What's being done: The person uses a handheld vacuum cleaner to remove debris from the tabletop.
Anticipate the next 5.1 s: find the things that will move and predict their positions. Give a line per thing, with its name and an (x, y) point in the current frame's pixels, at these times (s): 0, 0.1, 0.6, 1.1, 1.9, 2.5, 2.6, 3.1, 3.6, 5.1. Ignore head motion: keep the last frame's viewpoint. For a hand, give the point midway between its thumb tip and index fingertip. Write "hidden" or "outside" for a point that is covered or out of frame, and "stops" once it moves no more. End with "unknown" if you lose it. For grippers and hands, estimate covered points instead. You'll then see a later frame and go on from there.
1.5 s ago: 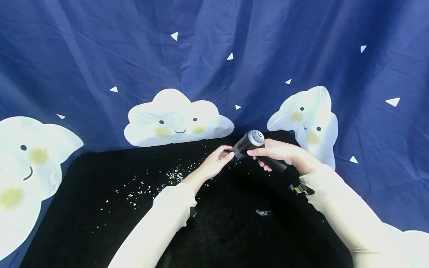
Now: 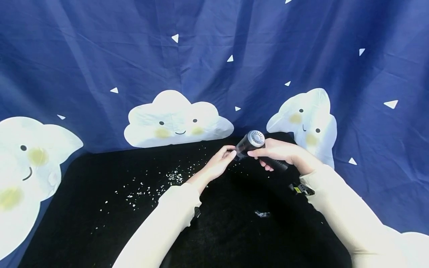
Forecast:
black handheld vacuum cleaner: (251, 145) (252, 145) (255, 146) (258, 147) (260, 147) (260, 148) (260, 148) (264, 148) (268, 149) (257, 147)
left hand: (235, 151) (236, 151) (238, 153) (240, 153) (244, 154) (245, 154) (245, 154) (249, 154) (253, 156) (241, 152)
right hand: (252, 158) (253, 158) (256, 159) (258, 160) (262, 161) (262, 161) (263, 162) (266, 162) (270, 163) (259, 161)

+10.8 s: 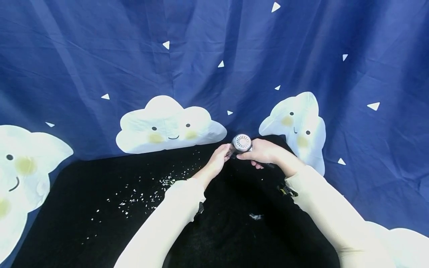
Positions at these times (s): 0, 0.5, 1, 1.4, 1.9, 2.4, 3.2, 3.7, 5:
left hand: (231, 147) (233, 147) (235, 147) (237, 146) (232, 144) (228, 147) (227, 153) stops
right hand: (243, 160) (245, 161) (246, 160) (247, 161) (242, 160) (240, 161) (242, 167) (239, 169) (241, 166)

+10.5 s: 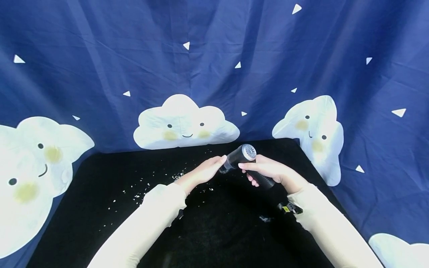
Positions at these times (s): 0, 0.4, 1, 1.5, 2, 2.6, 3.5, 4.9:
left hand: (225, 159) (227, 163) (229, 165) (231, 166) (232, 168) (228, 167) (225, 169) (224, 174)
right hand: (241, 170) (244, 172) (247, 173) (250, 173) (251, 175) (247, 175) (244, 176) (244, 179)

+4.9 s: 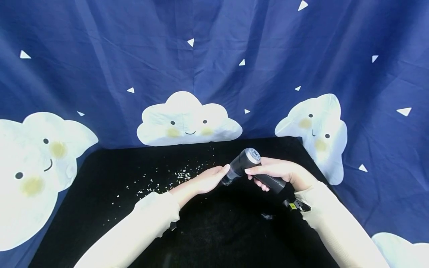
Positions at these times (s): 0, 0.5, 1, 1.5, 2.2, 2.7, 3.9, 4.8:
black handheld vacuum cleaner: (247, 163) (248, 164) (245, 166) (245, 161) (247, 158) (250, 157) (253, 157) (255, 156)
left hand: (227, 171) (227, 173) (224, 175) (224, 170) (228, 166) (231, 164) (235, 163) (237, 161)
right hand: (247, 177) (248, 178) (245, 180) (245, 175) (247, 172) (250, 171) (255, 170) (257, 170)

